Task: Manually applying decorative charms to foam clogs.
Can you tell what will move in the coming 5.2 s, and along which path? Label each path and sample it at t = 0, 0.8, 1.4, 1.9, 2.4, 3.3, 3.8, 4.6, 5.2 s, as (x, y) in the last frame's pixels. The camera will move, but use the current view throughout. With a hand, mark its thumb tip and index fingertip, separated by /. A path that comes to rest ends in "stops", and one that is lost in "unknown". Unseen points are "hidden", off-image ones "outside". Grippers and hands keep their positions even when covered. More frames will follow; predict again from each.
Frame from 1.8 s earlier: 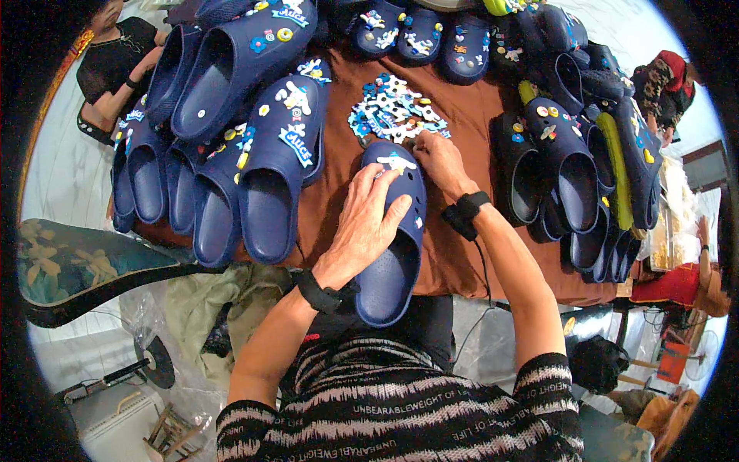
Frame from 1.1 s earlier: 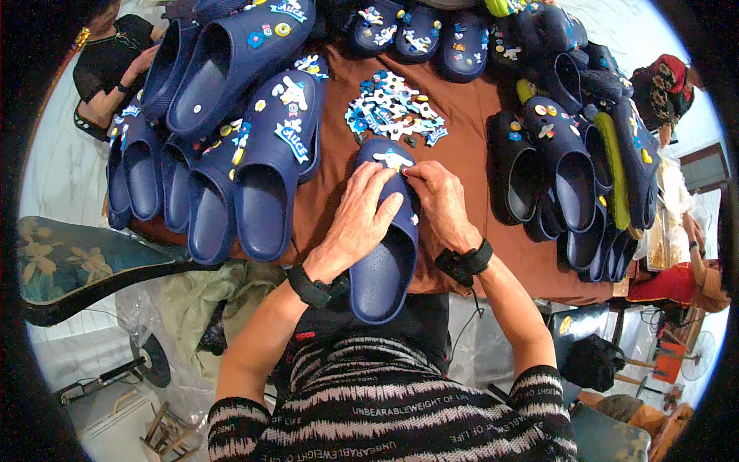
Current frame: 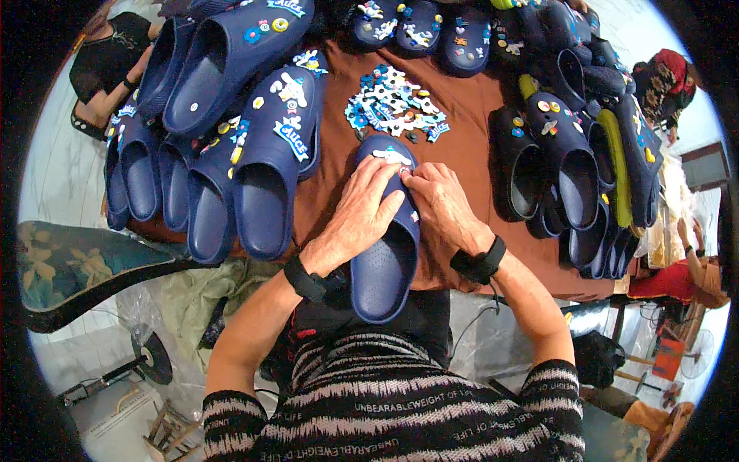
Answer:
round red and white charm: (405, 173) (418, 170) (415, 171) (412, 171) (419, 172) hidden hidden (420, 176) (420, 172)
blue Alice banner charm: (438, 132) (438, 132) (438, 132) (438, 132) (437, 131) (376, 171) (371, 181) (389, 187) (390, 182)
left hand: (398, 199)/(395, 168) (398, 192)/(397, 165) (394, 191)/(394, 166) (394, 192)/(393, 166) (394, 188)/(387, 159) (369, 182)/(358, 159) (366, 184)/(353, 160) (387, 200)/(382, 176) (385, 199)/(381, 177)
right hand: (415, 189)/(406, 176) (414, 140)/(414, 132) (424, 197)/(430, 191) (422, 208)/(419, 198) (444, 137)/(442, 130) (387, 164)/(394, 173) (373, 177)/(393, 182) (441, 106)/(440, 107) (418, 91)/(426, 88)

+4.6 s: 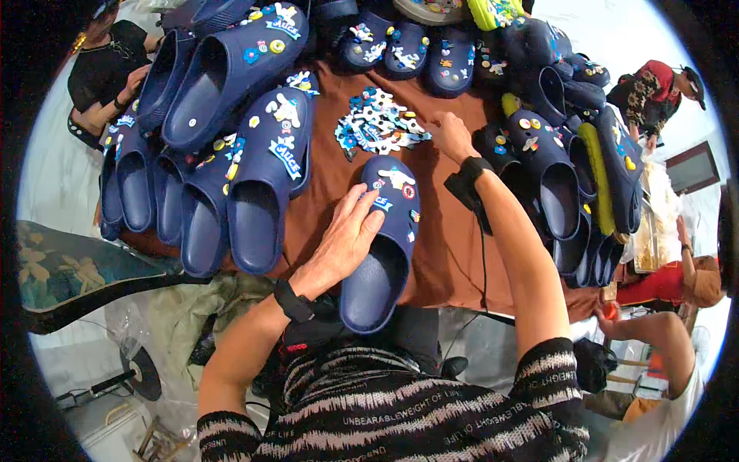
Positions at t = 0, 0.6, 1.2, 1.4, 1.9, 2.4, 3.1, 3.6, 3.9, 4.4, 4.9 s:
round yellow charm: hidden (409, 108) (412, 219) (412, 222) (394, 226) (410, 222) (403, 223) (391, 224) (410, 223) (405, 225) (409, 229)
right hand: (428, 124)/(427, 125) (407, 110)/(414, 106) (415, 215)/(414, 218) (415, 217)/(417, 225) (398, 228)/(408, 225) (414, 219)/(415, 225) (405, 221)/(413, 227) (389, 227)/(405, 237) (410, 217)/(408, 236) (405, 223)/(418, 241) (412, 228)/(415, 230)

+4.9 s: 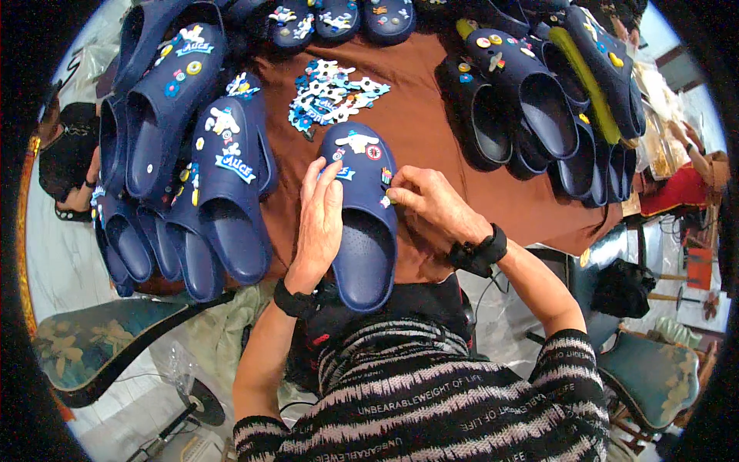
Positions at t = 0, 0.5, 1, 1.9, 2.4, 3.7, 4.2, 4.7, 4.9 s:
round yellow charm: (389, 194) (379, 192) (389, 183) (381, 189) (375, 189) (374, 193) (376, 189) stops
right hand: (390, 193)/(398, 192) (385, 199)/(378, 183) (393, 188)/(381, 185) (387, 196)/(386, 187) (383, 197)/(387, 190) (384, 186)/(378, 176) (381, 179)/(396, 163) (388, 96)/(385, 94) (378, 85)/(379, 80)

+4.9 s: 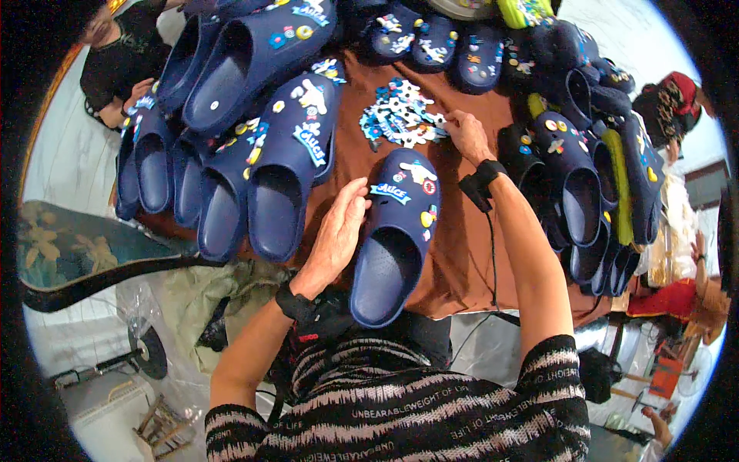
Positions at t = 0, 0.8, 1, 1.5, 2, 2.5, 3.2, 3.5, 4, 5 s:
small dark-backed charm: hidden hidden hidden hidden hidden hidden hidden hidden (403, 141) (383, 198)
left hand: (358, 198)/(363, 181) (380, 208)/(383, 190) (377, 206)/(381, 189) (379, 208)/(381, 189) (381, 208)/(381, 190) (381, 207)/(384, 188) (383, 209)/(385, 189) (382, 207)/(385, 189) (376, 209)/(376, 189) (376, 221)/(369, 197)
right hand: (444, 124)/(446, 120) (453, 129)/(454, 129) (443, 140)/(446, 131) (450, 130)/(448, 127) (420, 142)/(415, 132) (427, 126)/(433, 126) (386, 144)/(380, 141) (389, 147)/(382, 143) (408, 136)/(408, 140) (382, 194)/(395, 196)

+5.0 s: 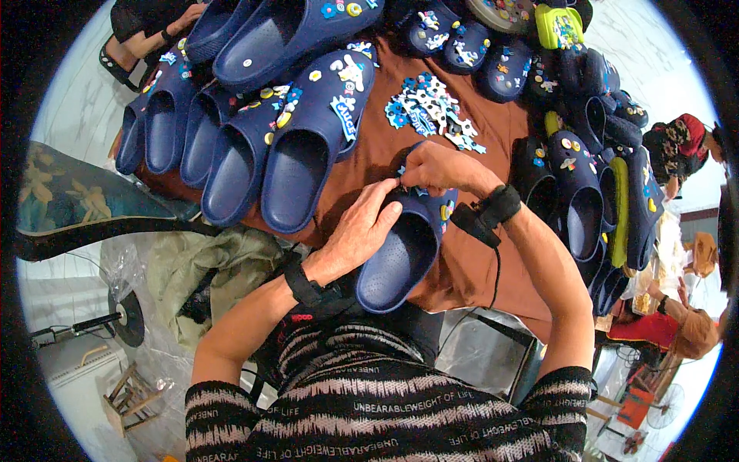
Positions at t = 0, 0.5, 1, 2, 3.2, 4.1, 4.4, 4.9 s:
left hand: (395, 206)/(390, 181) (403, 215)/(398, 191) (403, 215)/(396, 189) (405, 190)/(400, 181) (393, 178)/(393, 175) (409, 207)/(407, 186) (407, 207)/(407, 192) (397, 191)/(400, 177)
right hand: (404, 181)/(415, 185) (405, 190)/(411, 187) (412, 229)/(411, 189) (415, 233)/(417, 178) (410, 186)/(410, 180) (423, 191)/(419, 186) (419, 192)/(415, 185) (409, 223)/(414, 194)

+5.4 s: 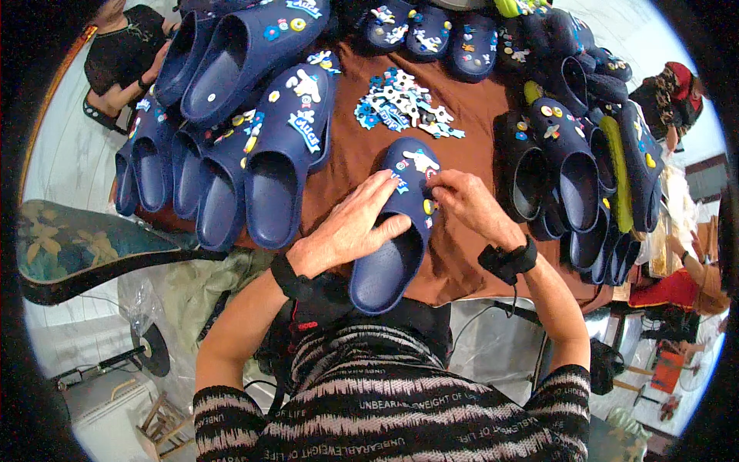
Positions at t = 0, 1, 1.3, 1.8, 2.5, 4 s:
navy foam clog: (397, 224) (399, 225) (399, 223) (378, 208) (360, 196) (349, 163)
round red and white charm: (432, 176) (436, 181) (434, 175) (404, 154) (382, 148) (378, 116)
small dark striped charm: hidden hidden hidden (412, 184) (391, 176) (382, 137)
blue Alice banner charm: (398, 182) (399, 184) (400, 184) (363, 176) (344, 173) (338, 121)
round yellow charm: (428, 207) (432, 209) (428, 205) (399, 192) (381, 187) (372, 140)
pile of blue and white charms: (403, 104) (403, 104) (403, 104) (404, 100) (426, 103) (444, 132)
left hand: (399, 218)/(392, 177) (380, 216)/(406, 175) (377, 213)/(402, 172) (342, 211)/(363, 162) (324, 209)/(342, 160) (377, 213)/(382, 185)
right hand: (439, 190)/(434, 185) (441, 207)/(441, 202) (435, 205)/(435, 201) (418, 143)/(416, 131) (394, 125)/(392, 112) (411, 122)/(413, 108)

